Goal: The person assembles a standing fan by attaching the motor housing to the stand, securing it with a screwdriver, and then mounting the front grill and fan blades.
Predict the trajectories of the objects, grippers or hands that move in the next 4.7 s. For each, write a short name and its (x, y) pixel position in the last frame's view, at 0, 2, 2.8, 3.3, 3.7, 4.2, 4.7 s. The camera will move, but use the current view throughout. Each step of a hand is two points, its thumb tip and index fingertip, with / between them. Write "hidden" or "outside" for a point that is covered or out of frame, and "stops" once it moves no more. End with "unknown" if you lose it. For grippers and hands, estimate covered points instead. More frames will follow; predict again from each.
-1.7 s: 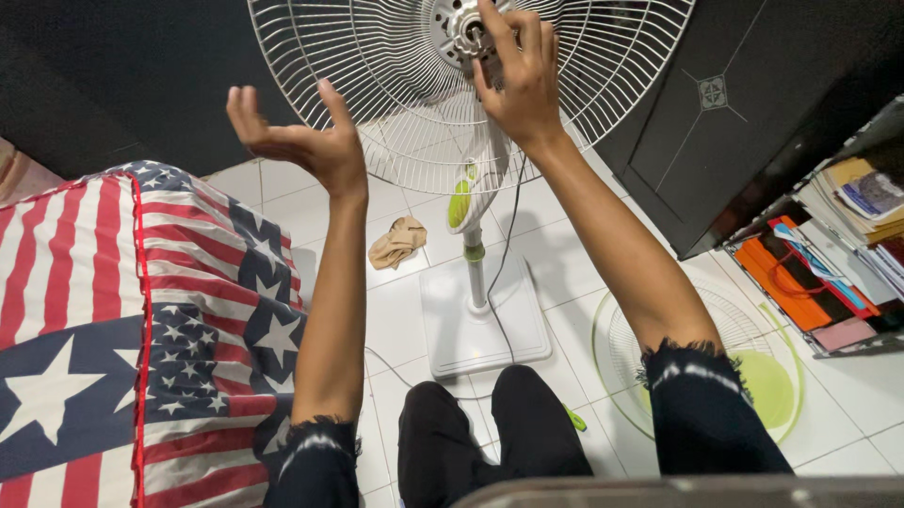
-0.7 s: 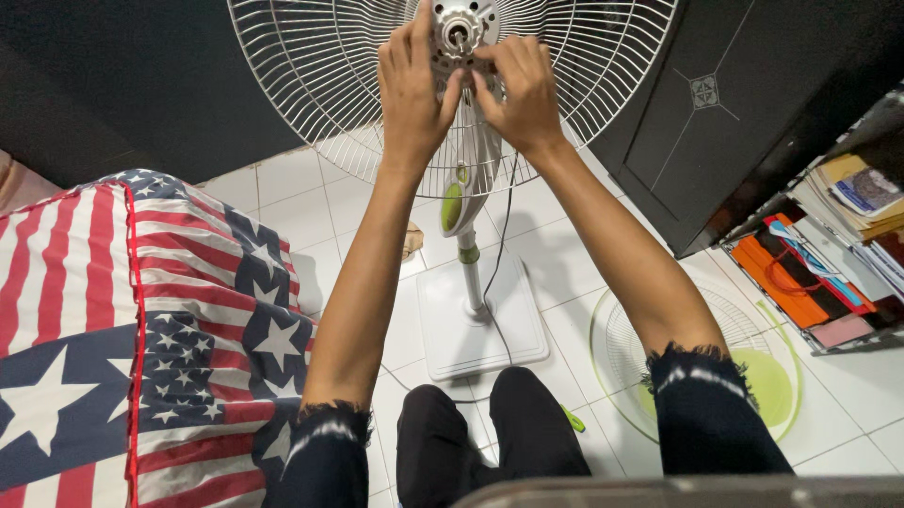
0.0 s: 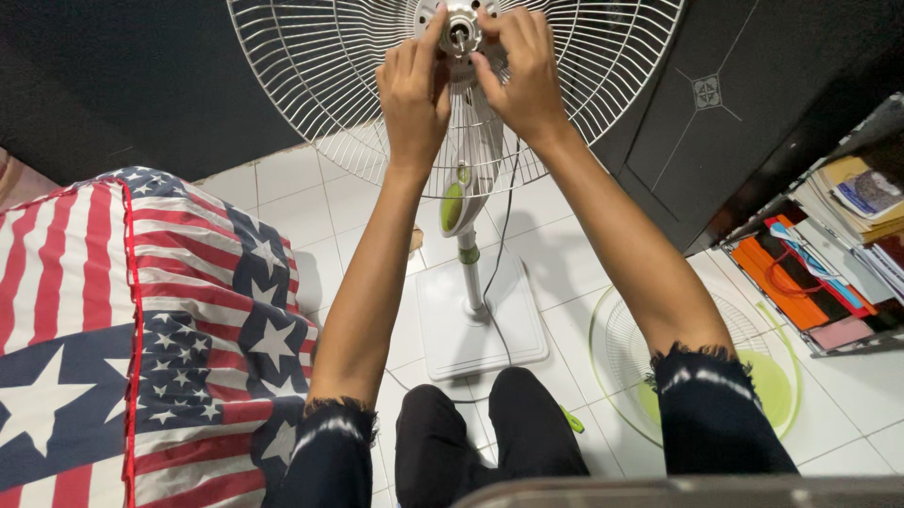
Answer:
left hand: (451, 65)/(436, 14) outside (462, 176)/(460, 163) stops
right hand: (478, 59)/(483, 17) (447, 62)/(490, 29) (449, 55)/(476, 15) (445, 56)/(488, 1) (452, 45)/(479, 17) (443, 28)/(483, 19) (450, 59)/outside

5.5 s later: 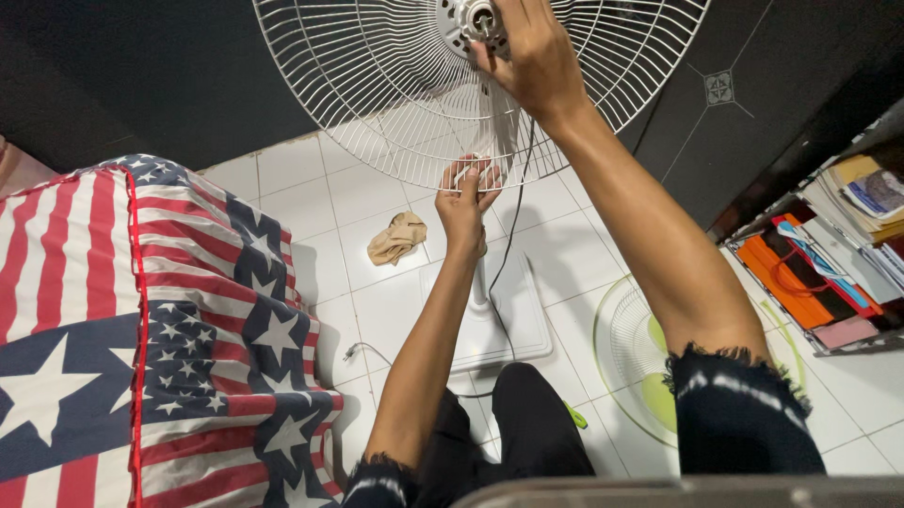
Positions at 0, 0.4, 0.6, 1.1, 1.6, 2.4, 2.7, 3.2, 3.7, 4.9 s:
green three-blade fan propeller: (692, 378) (692, 378) (692, 378) (692, 378) (692, 378) (692, 378) (692, 378) (692, 378) (692, 378) (757, 353)
left hand: (473, 170)/(471, 158) (473, 169)/(473, 157) (475, 170)/(473, 157) (456, 250)/(454, 245) (492, 345)/(491, 356) (560, 359)/(558, 369) (586, 370)/(583, 380) (630, 381)/(626, 385) (665, 382)/(661, 386) (669, 357)/(668, 358)
right hand: (480, 46)/outside (477, 42)/outside (472, 44)/outside (594, 318)/(617, 305) (660, 444)/(652, 455) (718, 463)/(716, 467) (756, 469)/(753, 472) (772, 482)/(772, 478) (772, 467)/(768, 466) (763, 395)/(767, 398)

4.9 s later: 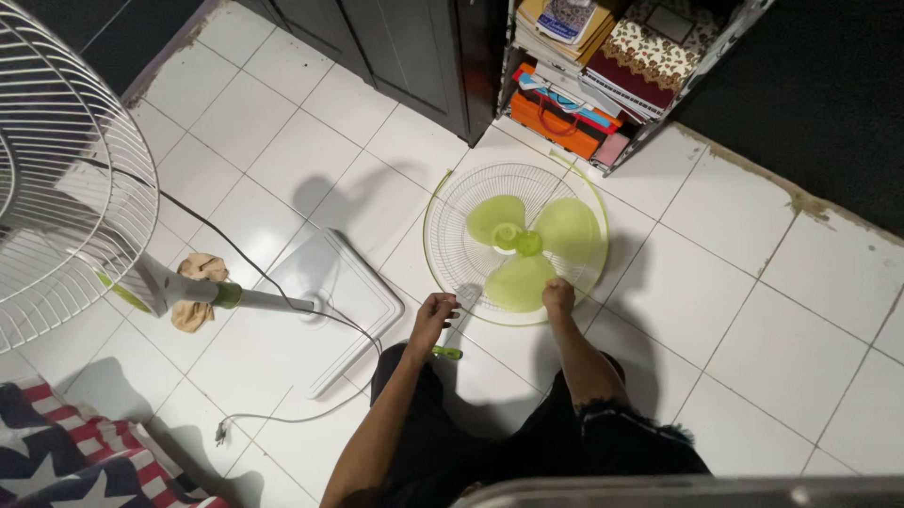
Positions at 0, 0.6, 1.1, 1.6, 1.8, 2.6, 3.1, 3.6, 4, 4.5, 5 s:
green three-blade fan propeller: (528, 244) (464, 259) (304, 390) (218, 439) (153, 433) outside outside outside outside outside outside
left hand: (450, 302)/(453, 300) (377, 343)/(367, 312) (277, 458)/(270, 418) (197, 497)/(193, 462) (129, 501)/(123, 457) outside outside outside outside outside outside
right hand: (545, 281)/(552, 280) (512, 336)/(512, 326) (393, 453)/(389, 437) (331, 486)/(325, 467) (293, 470)/(287, 446) outside outside outside outside outside outside

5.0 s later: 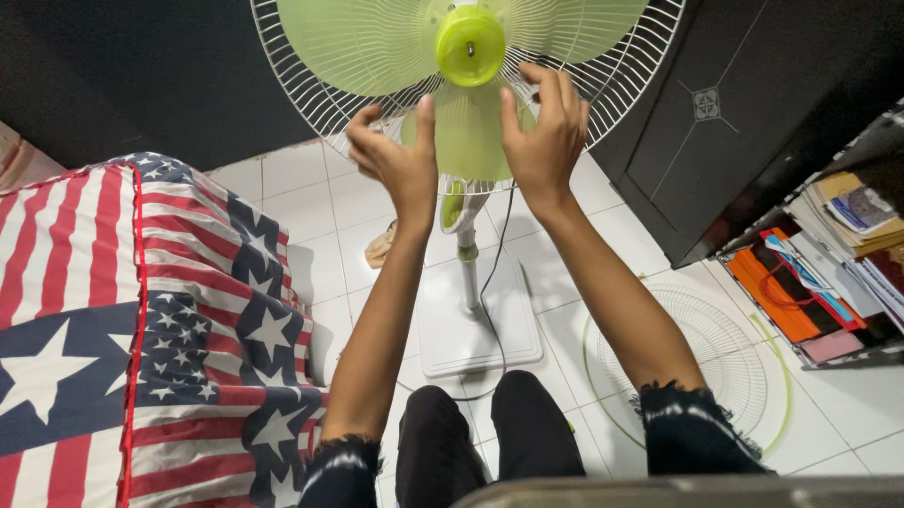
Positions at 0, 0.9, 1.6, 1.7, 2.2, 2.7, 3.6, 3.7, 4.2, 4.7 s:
green three-blade fan propeller: (470, 47) (478, 43) (490, 42) (462, 124) stops
left hand: (432, 104)/(380, 107) (445, 148)/(432, 139) (443, 168)/(430, 156) (445, 180)/(433, 171) (500, 269)/(496, 277) (545, 326)/(539, 330) (603, 341)/(590, 351) (615, 343)/(605, 344) (681, 329)/(666, 332) (709, 297)/(720, 277)
right hand: (507, 98)/(522, 76) (476, 49)/(483, 45) (497, 69)/(510, 45) (505, 85)/(522, 68) (544, 256)/(552, 270) (679, 345)/(671, 358) (757, 401)/(756, 406) (764, 397)/(765, 401) (735, 366)/(738, 361) (691, 339)/(705, 317)

